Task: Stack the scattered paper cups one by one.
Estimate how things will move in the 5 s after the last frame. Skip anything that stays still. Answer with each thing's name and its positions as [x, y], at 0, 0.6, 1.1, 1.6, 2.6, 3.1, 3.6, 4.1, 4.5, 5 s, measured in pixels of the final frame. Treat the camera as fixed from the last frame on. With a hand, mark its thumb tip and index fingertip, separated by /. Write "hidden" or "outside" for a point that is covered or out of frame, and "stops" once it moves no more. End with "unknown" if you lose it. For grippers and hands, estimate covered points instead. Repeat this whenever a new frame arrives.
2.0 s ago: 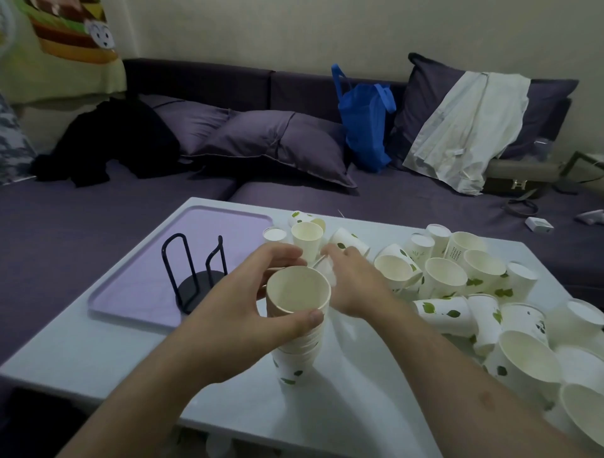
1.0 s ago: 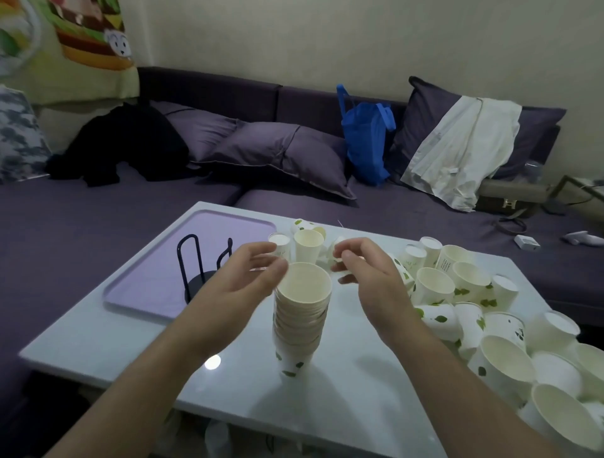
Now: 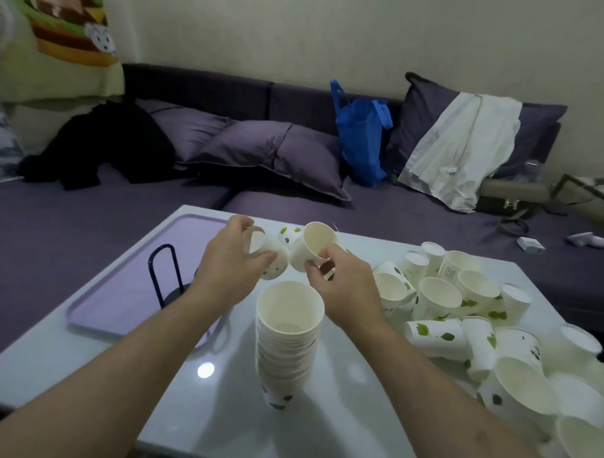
white paper cup: [311, 246] [328, 258] [290, 309] hidden hidden hidden hidden hidden hidden hidden
panda-print paper cup: [267, 253] [212, 248] [234, 244] [301, 279] [289, 304] [289, 304] [289, 304] [289, 304] hidden hidden
leaf-print paper cup: [291, 234] [291, 234] [291, 234] [291, 234] [291, 234] [282, 237] [280, 231] [293, 230] [292, 302] [294, 298]
leaf-print paper cup: [340, 259] [340, 259] [340, 259] [340, 259] [340, 259] [340, 259] [340, 260] [339, 261] [361, 288] [348, 241]
left hand: [273, 250]/[253, 225] [207, 260]/[192, 252] [243, 275]/[238, 233] [301, 320]/[288, 253] [271, 271]/[280, 258] [277, 255]/[270, 242] [290, 215]/[265, 208] [315, 208]/[309, 176] [331, 314]/[320, 260] [336, 328]/[290, 267]
right hand: [311, 263]/[321, 271] [354, 251]/[350, 271] [282, 332]/[309, 250] [304, 306]/[323, 232] [338, 289]/[329, 287] [331, 301]/[327, 288] [326, 278]/[329, 251] [324, 264]/[348, 233] [349, 275]/[375, 251] [342, 247]/[368, 209]

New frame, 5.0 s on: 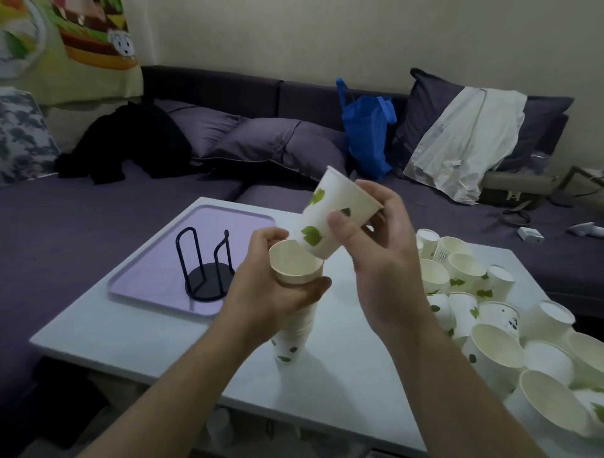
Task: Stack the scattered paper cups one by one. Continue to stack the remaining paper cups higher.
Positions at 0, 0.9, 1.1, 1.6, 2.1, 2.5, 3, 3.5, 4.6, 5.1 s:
stack of paper cups: [293, 316] [308, 252] [308, 248] [311, 256] stops
leaf-print paper cup: [335, 213] [312, 217] [311, 214] [313, 214] [313, 214] [313, 214] [313, 214] [313, 214] hidden hidden
paper cup with green logo: [384, 270] [384, 270] [384, 270] [390, 273] [341, 327] [341, 329] [338, 323] [324, 290] [310, 216] hidden
leaf-print paper cup: [439, 311] [439, 311] [439, 311] [439, 311] [439, 311] [410, 312] [389, 297] [382, 315] [388, 242] [313, 195]
left hand: [329, 287]/[292, 240] [306, 295]/[304, 256] [312, 297]/[298, 252] [290, 305]/[279, 276] [368, 346]/[348, 311] [358, 352]/[341, 322] [351, 347]/[337, 312] [352, 326]/[340, 287] [331, 229]/[300, 194] [328, 236]/[304, 203]
right hand: [330, 218]/[353, 190] [306, 281]/[313, 255] [301, 284]/[308, 254] [379, 310]/[372, 300] [371, 328]/[367, 338] [418, 323]/[402, 293] [384, 310]/[374, 273] [393, 307]/[383, 299] [379, 257]/[385, 229] [304, 219]/[316, 193]

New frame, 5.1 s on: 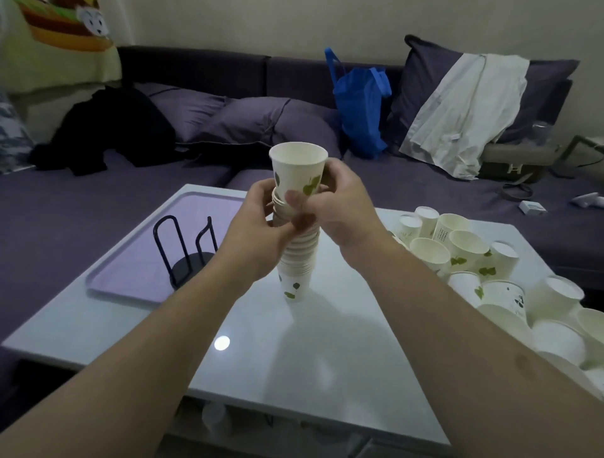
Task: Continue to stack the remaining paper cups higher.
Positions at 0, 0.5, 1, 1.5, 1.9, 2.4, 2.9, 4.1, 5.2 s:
leaf-print paper cup: [298, 172] [301, 189] [301, 189] [301, 189] [301, 189] [301, 189] [301, 189] hidden hidden
leaf-print paper cup: [506, 326] [506, 326] [487, 327] [467, 328] [423, 370] [432, 375] [433, 372] [244, 257] [298, 162]
leaf-print paper cup: outside outside outside outside outside outside outside [310, 139] hidden
left hand: [316, 217]/[290, 182] [293, 250]/[270, 223] [409, 354]/[419, 338] [454, 390]/[430, 330] [466, 396]/[434, 340] [483, 397]/[442, 333] [488, 392]/[451, 340] [260, 248]/[253, 230] [318, 179]/[293, 153]
right hand: [289, 199]/[302, 170] [340, 264]/[350, 226] [474, 348]/[464, 327] [472, 355]/[482, 383] [498, 360]/[479, 358] outside outside [292, 140]/[325, 104] [296, 238]/[318, 195]

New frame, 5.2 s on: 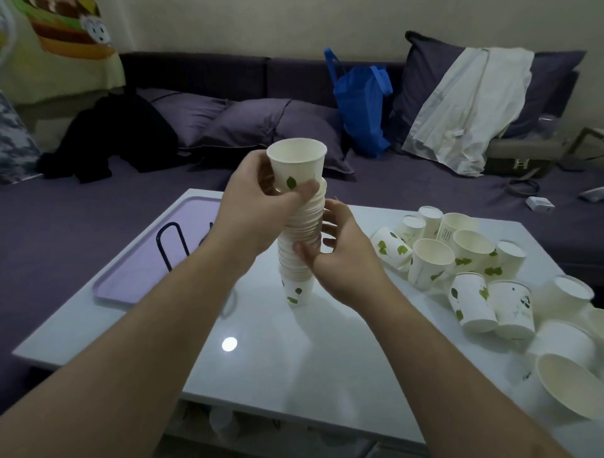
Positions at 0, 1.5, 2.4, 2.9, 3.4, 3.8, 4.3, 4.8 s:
leaf-print paper cup: [297, 168] [299, 188] [299, 188] [299, 188] [299, 188] [299, 188] hidden hidden
panda-print paper cup: [557, 394] [550, 409] [436, 375] [430, 368] [358, 318] [287, 271] [239, 254] [289, 131]
white paper cup: [562, 343] hidden [535, 341] [528, 370] [406, 315] [367, 165] [301, 182] [301, 182]
left hand: [316, 186]/[291, 159] [437, 385]/[451, 383] [474, 406]/[449, 361] [473, 400]/[447, 361] [392, 330]/[381, 298] [305, 274]/[301, 247] [259, 246]/[249, 233] [307, 137]/[287, 114]
right hand: [297, 245]/[318, 200] [536, 370]/[562, 369] [553, 368]/[545, 319] [533, 390]/[521, 318] [417, 351]/[409, 291] [403, 169]/[393, 174] [311, 187]/[311, 159] [354, 208]/[368, 181]

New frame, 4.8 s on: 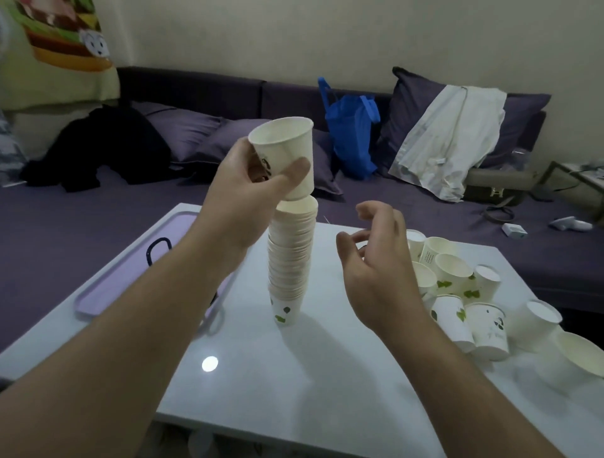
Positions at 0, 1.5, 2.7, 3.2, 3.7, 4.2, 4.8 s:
panda-print paper cup: [285, 158] [290, 199] [290, 199] [290, 199] hidden hidden hidden
leaf-print paper cup: [452, 322] [448, 325] [385, 371] [360, 242] [285, 172] [295, 196] hidden
panda-print paper cup: [486, 330] hidden [466, 341] [414, 333] [380, 313] [370, 183] [297, 197]
left hand: [302, 166]/[283, 143] [375, 359]/[380, 334] [396, 353]/[373, 321] [383, 241]/[339, 200] [305, 170]/[278, 140] [319, 211]/[294, 181] [311, 219]/[300, 184]
right hand: [344, 232]/[357, 207] [449, 344]/[454, 298] [467, 345]/[476, 316] [402, 329]/[403, 293] [371, 310]/[374, 272] [364, 177]/[397, 150] [289, 206]/[306, 167]

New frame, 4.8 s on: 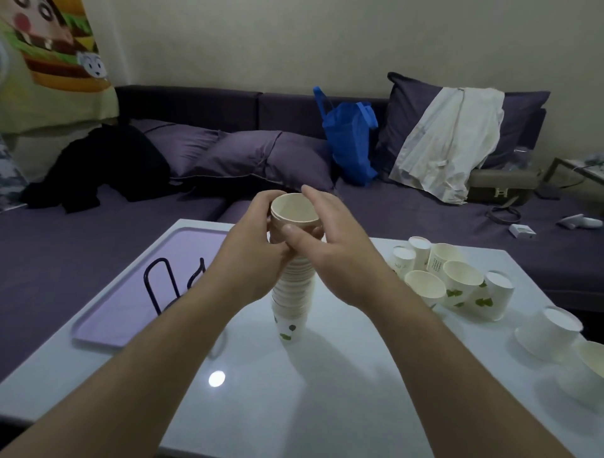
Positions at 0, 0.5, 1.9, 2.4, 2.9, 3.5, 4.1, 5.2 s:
leaf-print paper cup: [424, 288] hidden [416, 306] [373, 257] [306, 168] [288, 202] hidden hidden
leaf-print paper cup: [380, 278] [380, 278] [370, 318] [283, 289] [232, 281] [253, 146] [283, 197] [275, 193]
left hand: [311, 236]/[298, 199] [311, 254]/[257, 205] [403, 364]/[380, 297] [301, 301]/[278, 268] [246, 295]/[213, 260] [276, 156]/[224, 119] [303, 174]/[281, 157] [357, 307]/[361, 292]
right hand: [287, 224]/[304, 181] [390, 279]/[394, 264] [403, 295]/[416, 272] [367, 229]/[373, 209] [292, 170]/[324, 132] [277, 257]/[298, 221] [269, 262]/[290, 233] [394, 270]/[394, 239]

